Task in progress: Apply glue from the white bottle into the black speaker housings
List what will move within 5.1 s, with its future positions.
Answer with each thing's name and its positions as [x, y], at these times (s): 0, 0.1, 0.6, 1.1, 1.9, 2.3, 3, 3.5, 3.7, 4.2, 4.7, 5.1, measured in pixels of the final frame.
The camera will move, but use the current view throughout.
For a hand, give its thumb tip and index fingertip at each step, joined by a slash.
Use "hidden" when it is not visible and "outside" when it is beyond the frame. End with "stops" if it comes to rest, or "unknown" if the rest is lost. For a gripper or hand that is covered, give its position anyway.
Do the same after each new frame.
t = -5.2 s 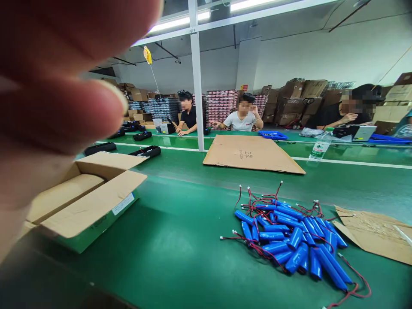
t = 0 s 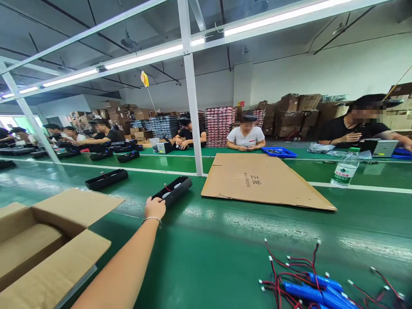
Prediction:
black speaker housing: [173, 191] [175, 204] outside outside outside outside outside outside outside outside outside outside
blue battery with wire: hidden hidden outside outside [224, 279] [223, 278] [220, 281] [213, 280] [212, 281] [214, 286] hidden hidden

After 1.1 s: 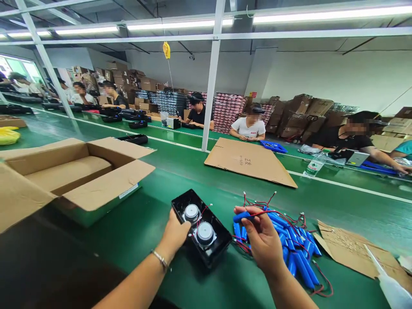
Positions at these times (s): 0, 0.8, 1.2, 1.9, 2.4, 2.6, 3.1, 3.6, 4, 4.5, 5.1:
black speaker housing: [204, 222] [211, 234] [211, 234] [211, 234] stops
blue battery with wire: [243, 216] [216, 194] [215, 196] [213, 196] [209, 195] [209, 195] [209, 196] hidden hidden hidden hidden
white glue bottle: [393, 288] [393, 288] [393, 288] [374, 274] [296, 218] [265, 195] [216, 184] [201, 180] stops
right hand: [246, 219]/[246, 211] [218, 194]/[215, 188] [216, 197]/[211, 192] [340, 245]/[347, 240] unknown

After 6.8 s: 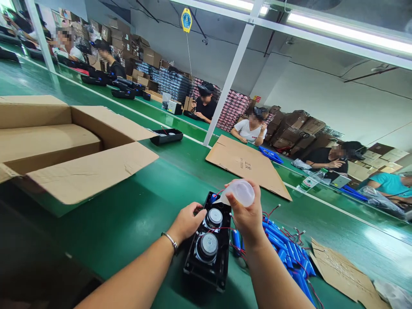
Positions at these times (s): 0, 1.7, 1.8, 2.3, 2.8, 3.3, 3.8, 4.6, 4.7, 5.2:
black speaker housing: [209, 240] [206, 238] [205, 237] [220, 193] [247, 140] stops
black speaker housing: [166, 136] [166, 136] [166, 136] [166, 136] [166, 136] [182, 129] [229, 226] [204, 243] [204, 234] [242, 254]
blue battery with wire: [214, 198] [210, 197] [209, 197] [221, 172] [246, 153] [246, 153] [246, 153] hidden hidden hidden
blue battery with wire: hidden hidden hidden hidden hidden hidden hidden [237, 232] [236, 232] [250, 208]
white glue bottle: [238, 193] hidden outside stops
left hand: [205, 209]/[205, 209] [205, 204]/[204, 214] [205, 201]/[203, 212] [185, 187]/[185, 185] [184, 189]/[185, 188] [182, 191]/[187, 188] [179, 170]/[190, 178] [175, 220]/[156, 232] [175, 218]/[159, 234] [200, 237]/[192, 252]

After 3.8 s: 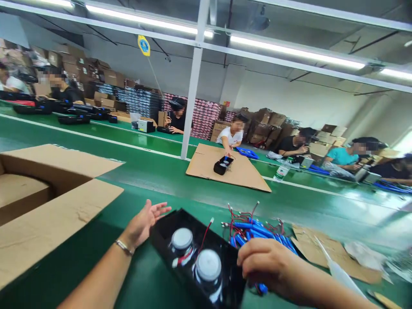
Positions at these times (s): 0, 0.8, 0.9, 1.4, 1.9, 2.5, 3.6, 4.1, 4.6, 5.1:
black speaker housing: [198, 257] [168, 280] [168, 268] [204, 277] [209, 284] [204, 284] [202, 281] [199, 285] [195, 285] [193, 286]
blue battery with wire: hidden [226, 247] [224, 248] [232, 218] [196, 223] [194, 224] stops
white glue bottle: [341, 275] [341, 275] [341, 275] [341, 275] [341, 275] [341, 275] [329, 246] [255, 224] [217, 229] [203, 230]
left hand: [153, 198]/[167, 203] [152, 261]/[129, 285] [152, 257]/[134, 284] [184, 271]/[178, 292] [188, 302]/[183, 263] [188, 305]/[183, 263] outside/[186, 290] outside/[186, 292] outside/[187, 293] outside/[187, 293]
right hand: [246, 273]/[249, 289] [222, 249]/[225, 244] [221, 260]/[223, 245] [234, 218]/[231, 211] [197, 220]/[195, 213] [193, 221]/[191, 219] [327, 257]/[339, 250] [261, 227]/[268, 206] [210, 236]/[220, 212] [194, 238]/[199, 215]

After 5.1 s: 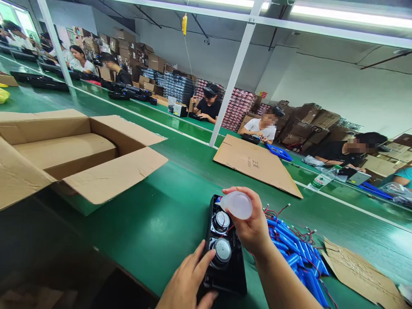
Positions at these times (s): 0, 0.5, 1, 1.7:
white glue bottle: [236, 204] [234, 206] [236, 207] [249, 209]
right hand: [228, 208]/[236, 190] [227, 211]/[234, 192] [228, 211]/[235, 193] [237, 212]/[248, 194]

